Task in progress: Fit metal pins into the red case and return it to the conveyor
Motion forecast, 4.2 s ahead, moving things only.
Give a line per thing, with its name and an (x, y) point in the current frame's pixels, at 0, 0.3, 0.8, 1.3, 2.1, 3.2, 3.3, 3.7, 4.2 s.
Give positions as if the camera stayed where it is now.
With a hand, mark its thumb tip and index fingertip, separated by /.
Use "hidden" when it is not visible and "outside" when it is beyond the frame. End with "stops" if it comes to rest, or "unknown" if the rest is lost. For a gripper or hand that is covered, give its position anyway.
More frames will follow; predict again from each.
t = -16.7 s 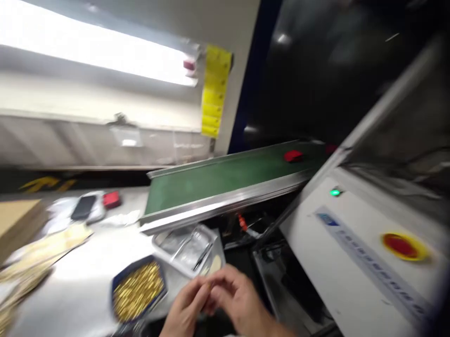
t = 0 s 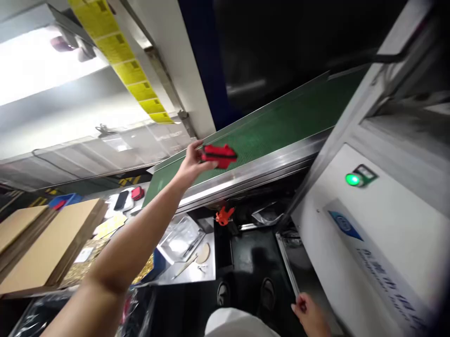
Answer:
red and black case: (219, 155) (131, 262) (83, 336) (101, 314) outside outside outside outside (86, 331)
beige teardrop-shaped pad: (203, 253) (203, 253) (205, 247) (186, 254) (74, 334) (202, 250) (201, 250) (168, 261) (168, 261)
left hand: (218, 161)/(204, 141) (118, 261)/(122, 243) outside/(80, 316) (81, 301)/(114, 280) (84, 309)/(106, 299) outside/(102, 320) outside/(104, 319) outside/(78, 307) outside/(83, 314)

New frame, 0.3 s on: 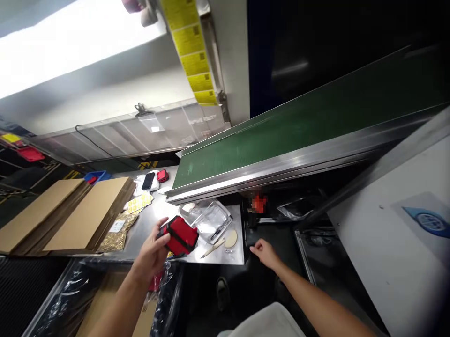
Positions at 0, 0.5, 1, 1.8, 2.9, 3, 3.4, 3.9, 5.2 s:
red and black case: (180, 236) (129, 299) (156, 281) (153, 304) outside outside (162, 302) (149, 293) (139, 299)
beige teardrop-shaped pad: (231, 239) (234, 235) (225, 236) (154, 292) (230, 237) (230, 236) (216, 240) stops
left hand: (171, 233)/(168, 217) (111, 297)/(124, 281) (136, 266)/(162, 251) (142, 273)/(162, 267) (129, 295)/(165, 285) (129, 297)/(164, 284) (108, 322)/(137, 271) (118, 304)/(142, 278) outside/(135, 265)
right hand: (253, 249)/(258, 250) (238, 230)/(240, 235) (221, 240)/(228, 236) (160, 297)/(163, 294) (229, 237)/(236, 230) (229, 237)/(237, 230) (199, 259)/(201, 274) (163, 283)/(170, 263) (212, 242)/(216, 238)

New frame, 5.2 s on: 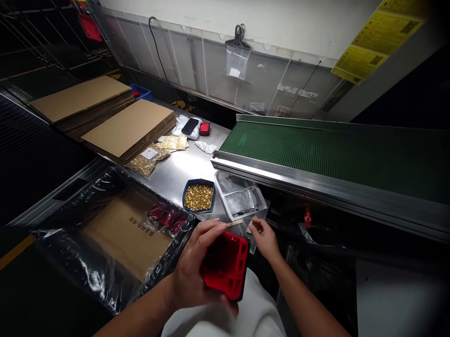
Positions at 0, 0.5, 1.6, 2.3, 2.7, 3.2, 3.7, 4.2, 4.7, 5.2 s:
red and black case: (225, 265) (224, 271) (216, 268) (210, 269) (208, 269) (212, 274) (208, 262) (206, 267) (200, 270) (195, 272)
metal nail clipper: hidden hidden (246, 240) (250, 236) (246, 247) (250, 254) (244, 269) (273, 254) (247, 242) (252, 249)
left hand: (239, 322)/(224, 226) (240, 310)/(221, 241) (187, 279)/(218, 228) (208, 289)/(221, 233) (201, 290)/(220, 237) (202, 296)/(224, 243) (214, 294)/(223, 229) (216, 307)/(218, 245) (197, 247)/(203, 243) (198, 238)/(206, 250)
right hand: (251, 226)/(252, 222) (247, 237)/(249, 231) (246, 240)/(243, 237) (260, 244)/(254, 230) (252, 256)/(251, 240) (253, 261)/(252, 249) (254, 291)/(254, 263) (287, 269)/(277, 246) (247, 246)/(247, 242) (254, 250)/(253, 247)

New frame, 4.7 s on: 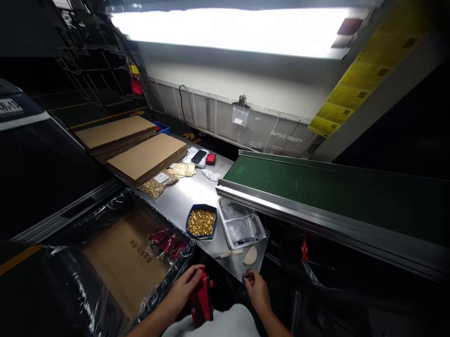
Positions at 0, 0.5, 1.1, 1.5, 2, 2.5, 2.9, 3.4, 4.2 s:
red and black case: (202, 298) (196, 301) (208, 292) (207, 290) (210, 293) (209, 299) (209, 305) stops
metal nail clipper: (248, 276) (254, 285) (210, 264) (206, 265) (212, 265) (210, 269) (210, 272) stops
left hand: (201, 270)/(206, 270) (202, 263)/(207, 278) (196, 243)/(219, 255) (194, 243)/(218, 252) (197, 246)/(221, 255) (201, 246)/(223, 258) (204, 250)/(224, 264) (203, 251)/(217, 275) (200, 248)/(223, 264)
right hand: (248, 280)/(248, 276) (255, 286)/(254, 283) (214, 271)/(211, 265) (209, 273)/(207, 269) (215, 271)/(213, 272) (214, 277)/(211, 270) (215, 280)/(208, 274) (217, 282)/(207, 266) (213, 287)/(210, 274)

